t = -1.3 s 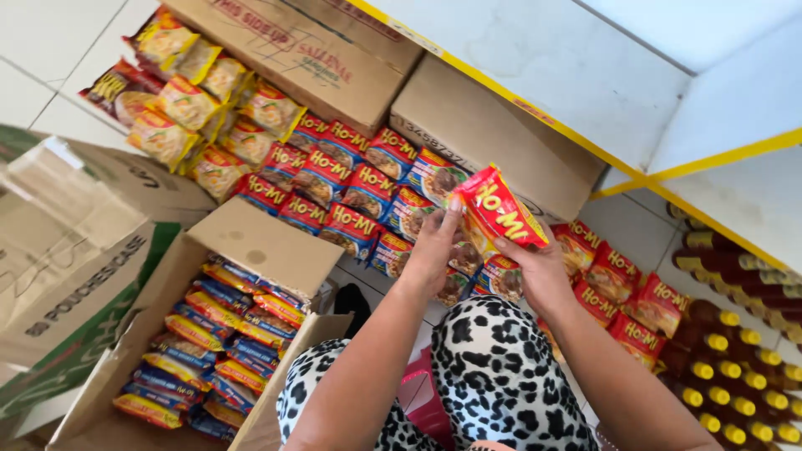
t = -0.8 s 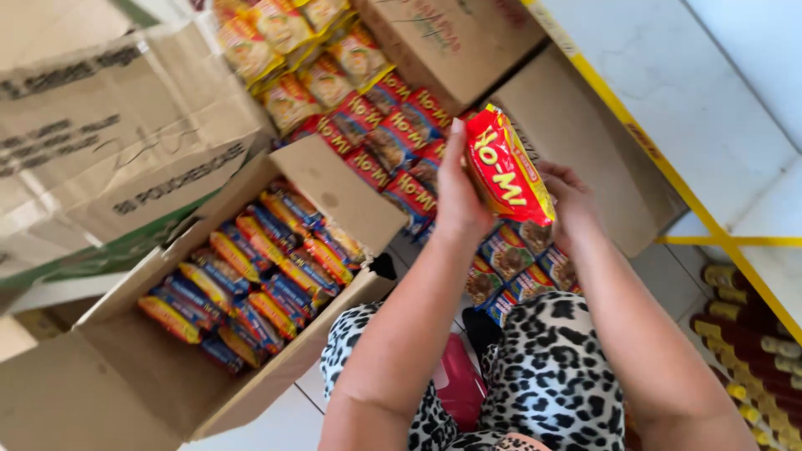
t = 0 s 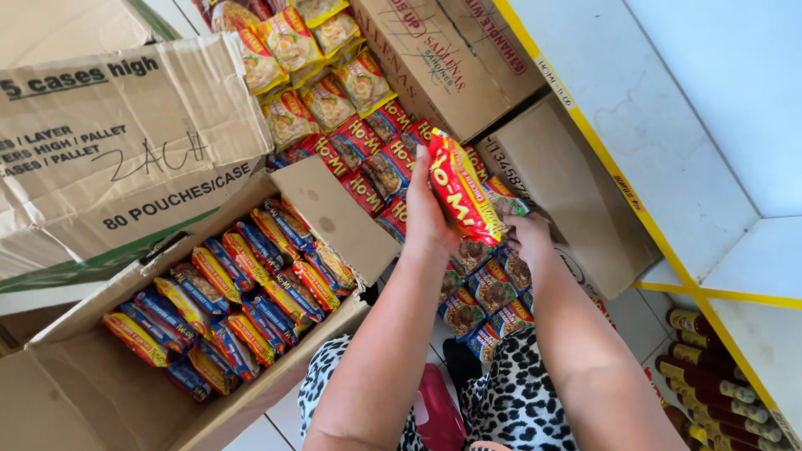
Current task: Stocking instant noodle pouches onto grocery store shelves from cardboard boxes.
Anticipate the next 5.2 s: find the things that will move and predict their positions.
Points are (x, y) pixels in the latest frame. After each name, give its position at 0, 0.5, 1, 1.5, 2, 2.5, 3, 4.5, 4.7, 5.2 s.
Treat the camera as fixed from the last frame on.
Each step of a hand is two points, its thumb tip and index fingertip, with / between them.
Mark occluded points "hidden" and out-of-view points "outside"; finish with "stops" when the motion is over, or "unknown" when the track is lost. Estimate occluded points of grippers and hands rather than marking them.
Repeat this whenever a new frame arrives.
red and yellow Ho-Mi noodle pouch: (464, 190) (462, 189) (464, 191) (491, 182) (499, 187) (613, 314) (667, 374) (658, 370) (651, 362) (656, 355)
blue Payless noodle pouch: (506, 203) (506, 161) (494, 175) (518, 160) (526, 159) (643, 296) (689, 359) (680, 360) (672, 352) (684, 339)
red Ho-Mi noodle pouch: (730, 424) (730, 424) (730, 424) (730, 424) (730, 424) (730, 424) hidden (568, 414) (574, 412) (724, 382)
left hand: (419, 148)/(454, 147) (421, 153)/(459, 148) (420, 152)/(464, 148) (459, 137)/(462, 142) (468, 141)/(489, 143) (603, 257)/(616, 265) (668, 319)/(658, 320) (671, 316)/(667, 329) (663, 310)/(655, 324) (665, 302)/(659, 313)
right hand: (506, 217)/(512, 214) (512, 198)/(533, 177) (495, 232)/(507, 181) (523, 229)/(531, 168) (541, 220)/(537, 174) (660, 332)/(635, 316) (580, 371)/(579, 368) (532, 402)/(532, 412) (530, 401)/(534, 405) (623, 376)/(636, 358)

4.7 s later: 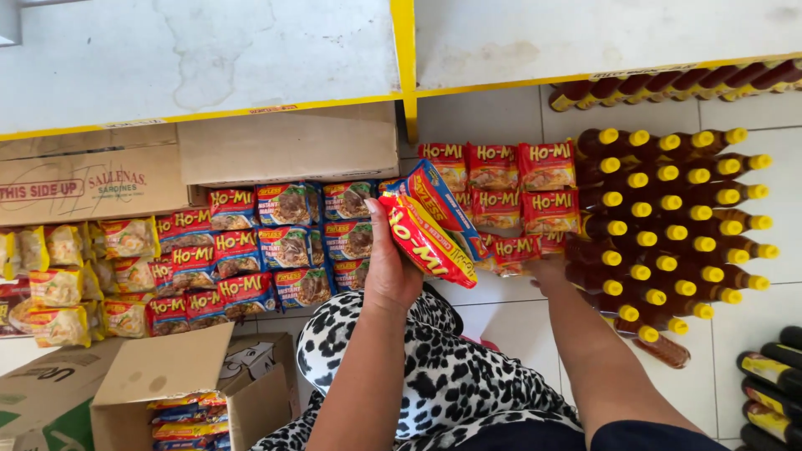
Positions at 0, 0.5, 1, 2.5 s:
red and yellow Ho-Mi noodle pouch: (426, 241) (408, 242) (369, 249) outside
blue Payless noodle pouch: (441, 205) (417, 201) (382, 226) outside
red Ho-Mi noodle pouch: (548, 246) (471, 199) (397, 231) outside
left hand: (366, 207)/(414, 194) (341, 214)/(389, 195) (306, 220)/(345, 208) outside
right hand: (525, 262)/(536, 259) (462, 244)/(471, 207) (414, 295)/(403, 203) outside

